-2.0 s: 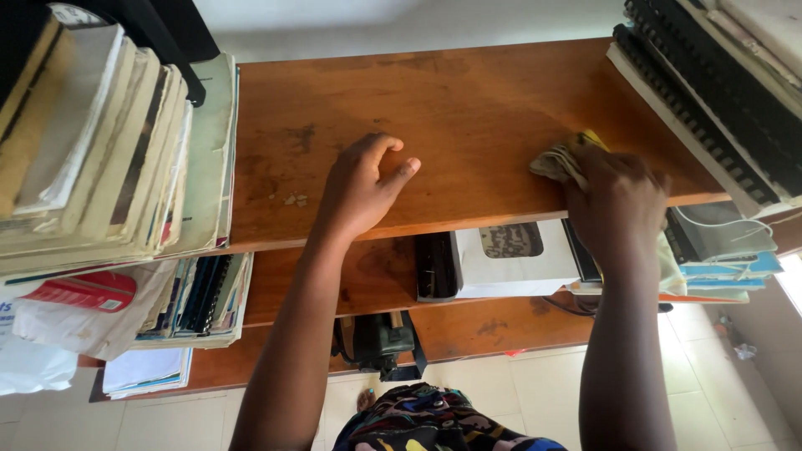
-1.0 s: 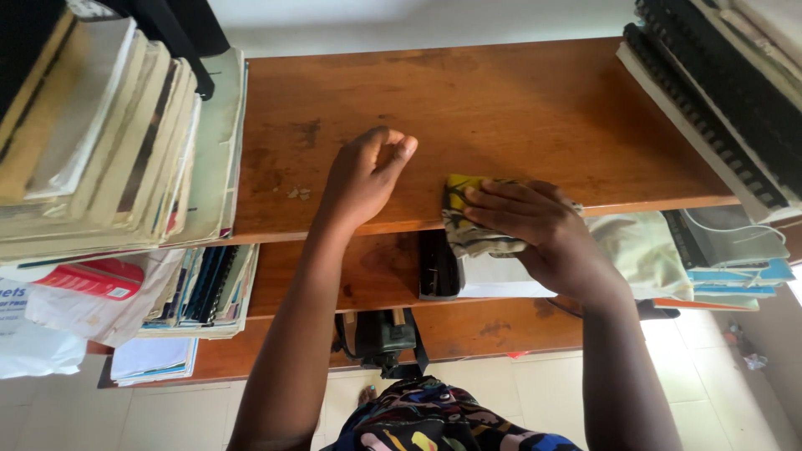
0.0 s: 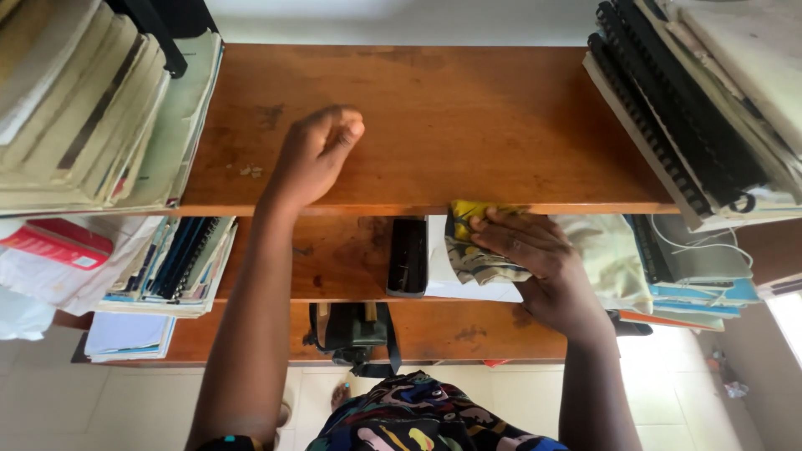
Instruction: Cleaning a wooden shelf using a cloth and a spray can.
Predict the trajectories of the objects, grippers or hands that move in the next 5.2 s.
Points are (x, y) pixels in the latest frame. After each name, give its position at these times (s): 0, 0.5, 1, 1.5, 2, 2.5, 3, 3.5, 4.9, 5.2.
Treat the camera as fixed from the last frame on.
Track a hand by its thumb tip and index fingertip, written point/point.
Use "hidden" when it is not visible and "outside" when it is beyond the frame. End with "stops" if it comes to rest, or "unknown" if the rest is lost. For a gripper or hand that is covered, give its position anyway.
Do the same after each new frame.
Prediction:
patterned yellow and grey cloth: (479, 244) (446, 297) (391, 343) (273, 386) (212, 394) (180, 367) (187, 348) (183, 339) (128, 298) (136, 303)
red spray can with white cap: (48, 241) (48, 241) (48, 241) (48, 241) (48, 241) (48, 241) (48, 241) (48, 241) (35, 242) (10, 257)
left hand: (361, 126)/(360, 122) (353, 276)/(380, 261) (363, 334)/(349, 302) (240, 373)/(233, 353) (192, 378)/(190, 356) (160, 363)/(146, 341) (158, 343)/(149, 327) (151, 328)/(150, 314) (44, 242)/(22, 217) (20, 266)/(8, 238)
right hand: (525, 273)/(477, 237) (462, 314)/(445, 284) (402, 335)/(391, 323) (270, 389)/(281, 363) (199, 400)/(206, 378) (173, 357)/(178, 345) (186, 346)/(192, 324) (179, 335)/(182, 322) (123, 292)/(143, 282) (133, 297)/(152, 288)

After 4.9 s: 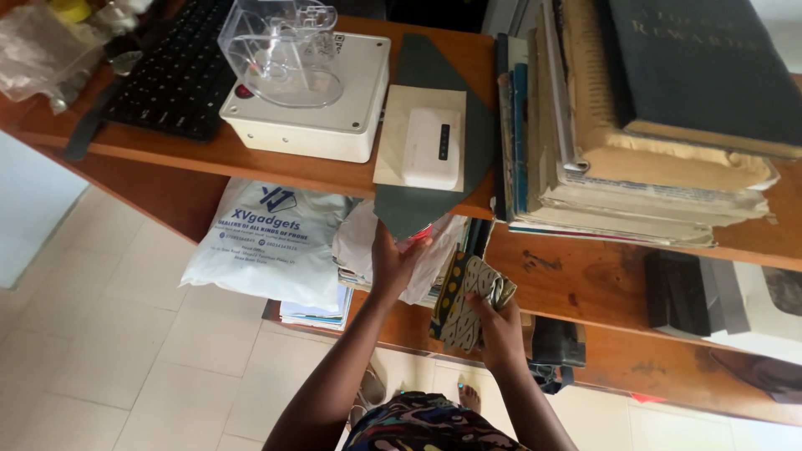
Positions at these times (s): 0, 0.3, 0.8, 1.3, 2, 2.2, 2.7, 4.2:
patterned yellow and grey cloth: (469, 302) (475, 308) (513, 316) (564, 324) (574, 400) (591, 381) (579, 340) (558, 291)
red spray can with white cap: (417, 234) (411, 248) (446, 295) (535, 347) (526, 328) (528, 334) (531, 340) (526, 335)
left hand: (431, 237)/(405, 207) (431, 261)/(401, 227) (460, 313)/(433, 277) (531, 339)/(502, 290) (490, 317)/(533, 311) (489, 318)/(524, 304) (489, 318)/(523, 293) (485, 311)/(512, 289)
right hand: (473, 297)/(477, 288) (480, 303)/(485, 296) (513, 316)/(516, 302) (557, 342)/(571, 309) (565, 416)/(563, 396) (581, 400)/(591, 353) (579, 352)/(577, 304) (553, 321)/(558, 286)

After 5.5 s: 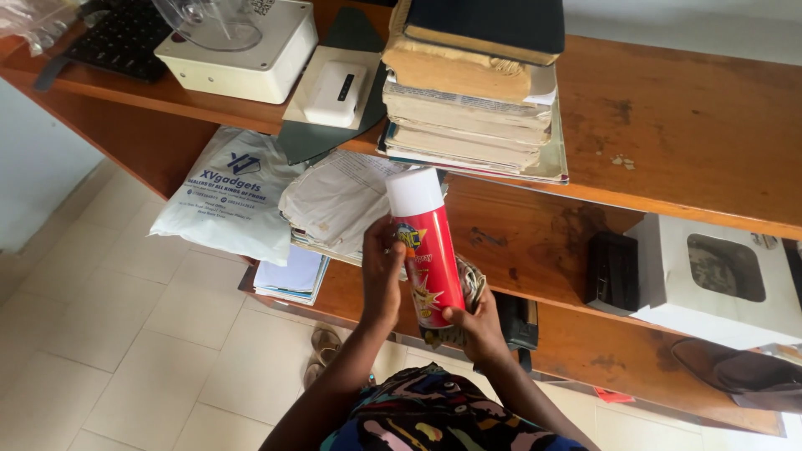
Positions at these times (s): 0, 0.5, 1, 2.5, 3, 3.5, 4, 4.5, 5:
patterned yellow and grey cloth: (466, 291) (445, 276) (424, 240) (489, 272) (511, 265) (581, 257) (565, 296) (551, 338) (536, 351)
red spray can with white cap: (426, 251) (410, 244) (419, 261) (457, 280) (468, 277) (533, 281) (540, 277) (546, 281) (514, 285)
left hand: (398, 245)/(393, 217) (402, 249)/(392, 224) (400, 245)/(413, 223) (454, 284)/(440, 243) (494, 305)/(468, 245) (542, 320)/(518, 252) (549, 295)/(510, 233) (574, 312)/(508, 244) (539, 319)/(476, 249)
right hand: (445, 311)/(452, 265) (422, 311)/(457, 254) (431, 259)/(427, 224) (493, 290)/(500, 249) (533, 291)/(506, 247) (577, 255)/(558, 227) (566, 292)/(543, 272) (569, 307)/(536, 300) (547, 328)/(521, 313)

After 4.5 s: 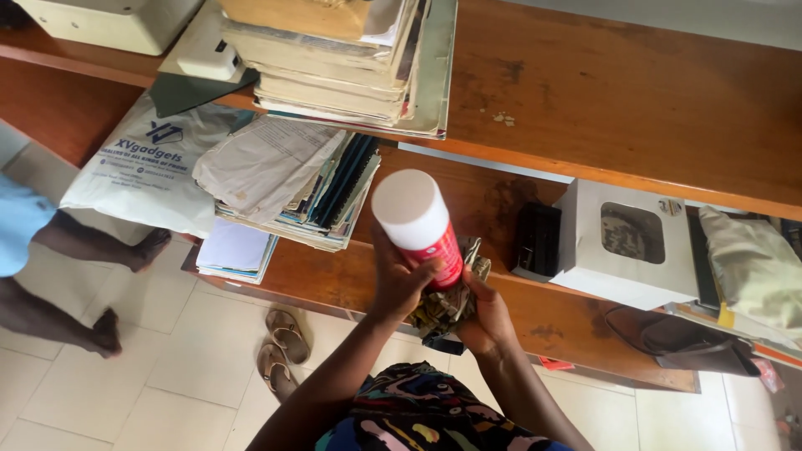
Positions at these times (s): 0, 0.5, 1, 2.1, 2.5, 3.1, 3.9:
patterned yellow and grey cloth: (454, 298) (437, 310) (433, 308) (369, 300) (387, 296) (378, 310) (380, 297)
red spray can with white cap: (422, 234) (388, 239) (340, 226) (329, 228) (332, 226) (318, 212) (323, 219)
left hand: (439, 262)/(393, 201) (407, 270)/(357, 205) (350, 245)/(306, 201) (290, 207)/(329, 203) (290, 200)/(324, 195) (280, 194)/(292, 176) (285, 201)/(291, 187)
right hand: (470, 266)/(444, 262) (444, 287)/(427, 275) (431, 295)/(429, 286) (357, 307)/(359, 291) (368, 315)/(359, 292) (372, 313)/(366, 288) (378, 302)/(378, 273)

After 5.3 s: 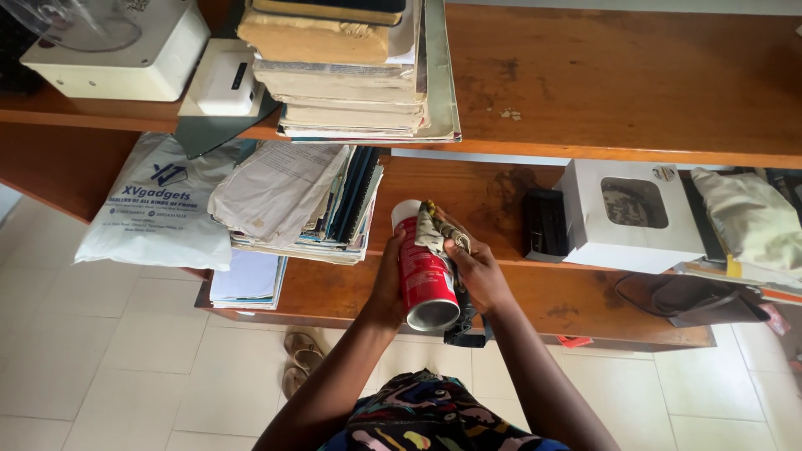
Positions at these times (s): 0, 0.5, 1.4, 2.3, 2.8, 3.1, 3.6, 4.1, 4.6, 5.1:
patterned yellow and grey cloth: (440, 238) (422, 257) (450, 250) (381, 274) (421, 245) (436, 264) (457, 334) (480, 329) (525, 295) (576, 262)
red spray can with white cap: (425, 269) (413, 244) (410, 259) (381, 267) (388, 292) (399, 277) (457, 259) (505, 252) (499, 225) (533, 187)
left hand: (400, 230)/(430, 230) (431, 258)/(417, 218) (400, 242)/(399, 212) (381, 273)/(371, 233) (367, 266)/(391, 250) (363, 254)/(384, 235) (421, 261)/(420, 212) (480, 270)/(470, 213) (463, 230)/(455, 185) (506, 198)/(496, 157)
right hand: (446, 240)/(435, 216) (424, 288)/(421, 245) (447, 247)/(433, 240) (381, 304)/(399, 259) (415, 258)/(422, 219) (433, 274)/(424, 247) (482, 277)/(449, 272) (501, 285)/(473, 284) (532, 259)/(503, 253) (605, 251)/(582, 248)

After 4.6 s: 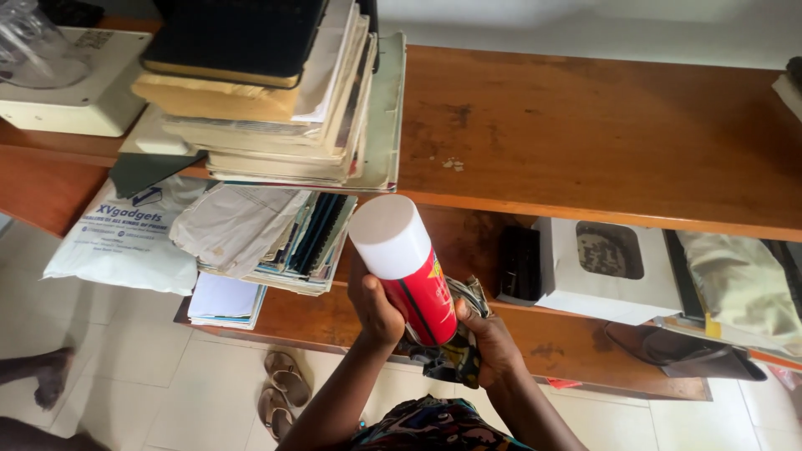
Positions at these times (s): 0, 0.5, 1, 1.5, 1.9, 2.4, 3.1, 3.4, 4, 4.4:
patterned yellow and grey cloth: (459, 338) (513, 307) (505, 303) (514, 313) (551, 312) (678, 303) (777, 294) (784, 298) (784, 299) (733, 286)
red spray can with white cap: (407, 272) (438, 237) (466, 222) (509, 217) (601, 202) outside outside outside outside outside
left hand: (363, 277)/(374, 225) (401, 249)/(411, 201) (432, 228)/(440, 182) (484, 229)/(488, 187) (582, 219)/(568, 171) outside/(760, 135) outside outside outside outside/(770, 84)
right hand: (464, 302)/(445, 291) (540, 298)/(522, 292) (506, 308)/(500, 295) (483, 312)/(508, 278) (543, 299)/(560, 276) (679, 287)/(683, 267) (791, 282)/(778, 271) (799, 285)/(786, 275) (797, 286)/(786, 274) (738, 297)/(744, 263)

